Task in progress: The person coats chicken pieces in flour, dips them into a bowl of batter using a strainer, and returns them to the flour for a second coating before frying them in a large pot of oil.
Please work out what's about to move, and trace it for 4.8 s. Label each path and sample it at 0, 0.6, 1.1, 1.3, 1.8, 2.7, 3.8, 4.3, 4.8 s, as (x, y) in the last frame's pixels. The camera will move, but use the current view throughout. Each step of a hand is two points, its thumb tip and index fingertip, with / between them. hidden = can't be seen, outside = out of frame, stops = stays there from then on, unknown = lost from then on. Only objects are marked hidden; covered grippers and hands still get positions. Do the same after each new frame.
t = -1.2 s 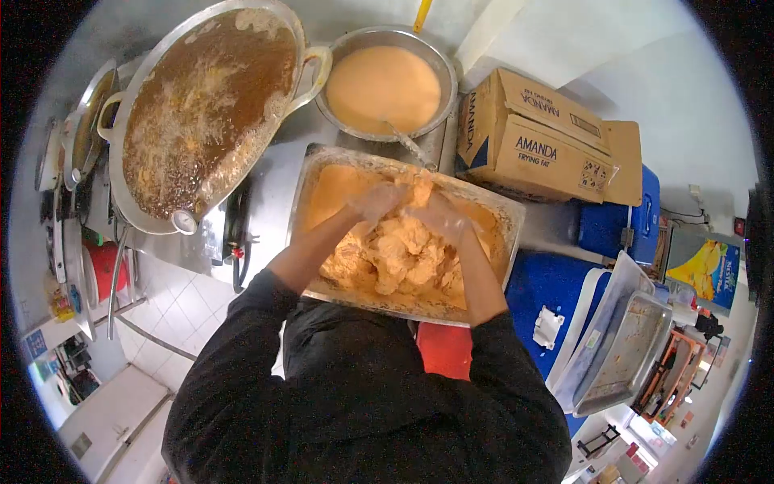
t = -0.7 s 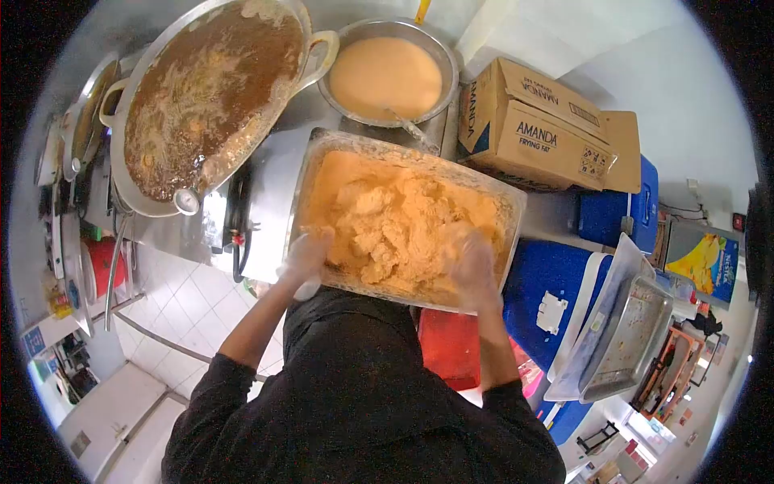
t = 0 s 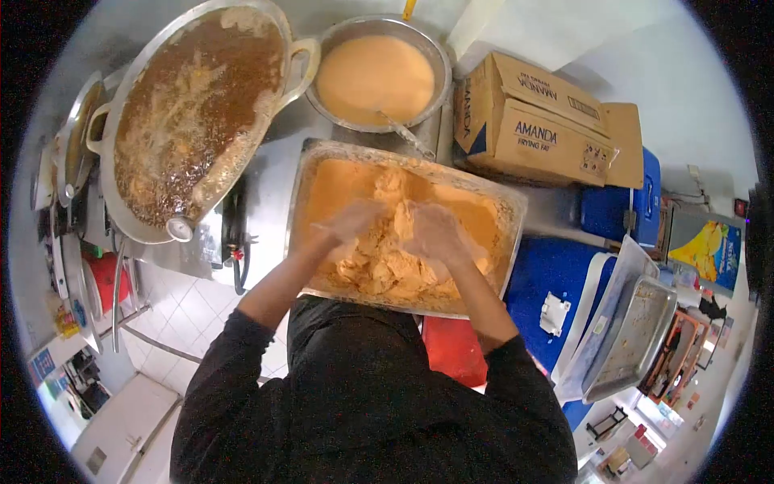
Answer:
pile of flour-coated chicken pieces: (393, 248) (404, 238) (404, 224) (405, 231) (398, 236) (391, 240) (405, 239) (398, 237) (392, 242)
left hand: (379, 201)/(372, 195) (381, 210)/(371, 208) (395, 243)/(392, 233) (365, 207)/(363, 198) (406, 181)/(406, 175) (345, 203)/(345, 216) (416, 186)/(411, 179) (346, 257)/(347, 246) (380, 202)/(381, 213)
right hand: (400, 241)/(418, 211) (443, 246)/(436, 240) (425, 261)/(427, 242) (461, 246)/(462, 230) (422, 193)/(422, 188) (392, 205)/(401, 194) (413, 196)/(414, 193) (449, 243)/(451, 216) (388, 226)/(403, 206)

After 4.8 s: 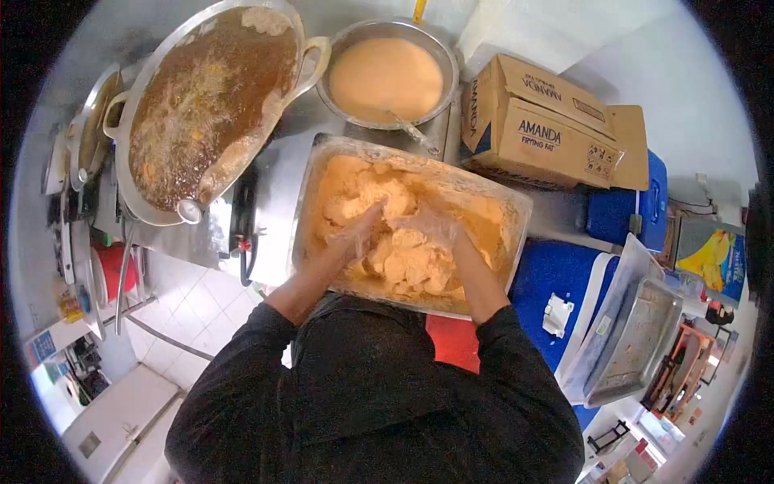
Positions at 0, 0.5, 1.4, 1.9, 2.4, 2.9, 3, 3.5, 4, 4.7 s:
pile of flour-coated chicken pieces: (397, 236) (398, 241) (401, 234) (405, 239) (406, 230) (403, 222) (400, 219) (403, 224) (394, 238) (391, 236)
left hand: (385, 196)/(387, 209) (354, 195)/(361, 176) (352, 249)/(344, 228) (390, 223)/(396, 239) (401, 260)/(394, 239) (344, 231)/(341, 209) (342, 208)/(345, 186) (413, 167)/(403, 167) (377, 249)/(382, 234) (344, 204)/(333, 210)
right hand: (392, 219)/(409, 202) (444, 225)/(449, 210) (451, 259)/(453, 242) (498, 262)/(476, 244) (439, 264)/(444, 238) (381, 275)/(380, 260) (408, 262)/(403, 257) (455, 193)/(450, 191) (413, 266)/(420, 240) (401, 215)/(417, 199)

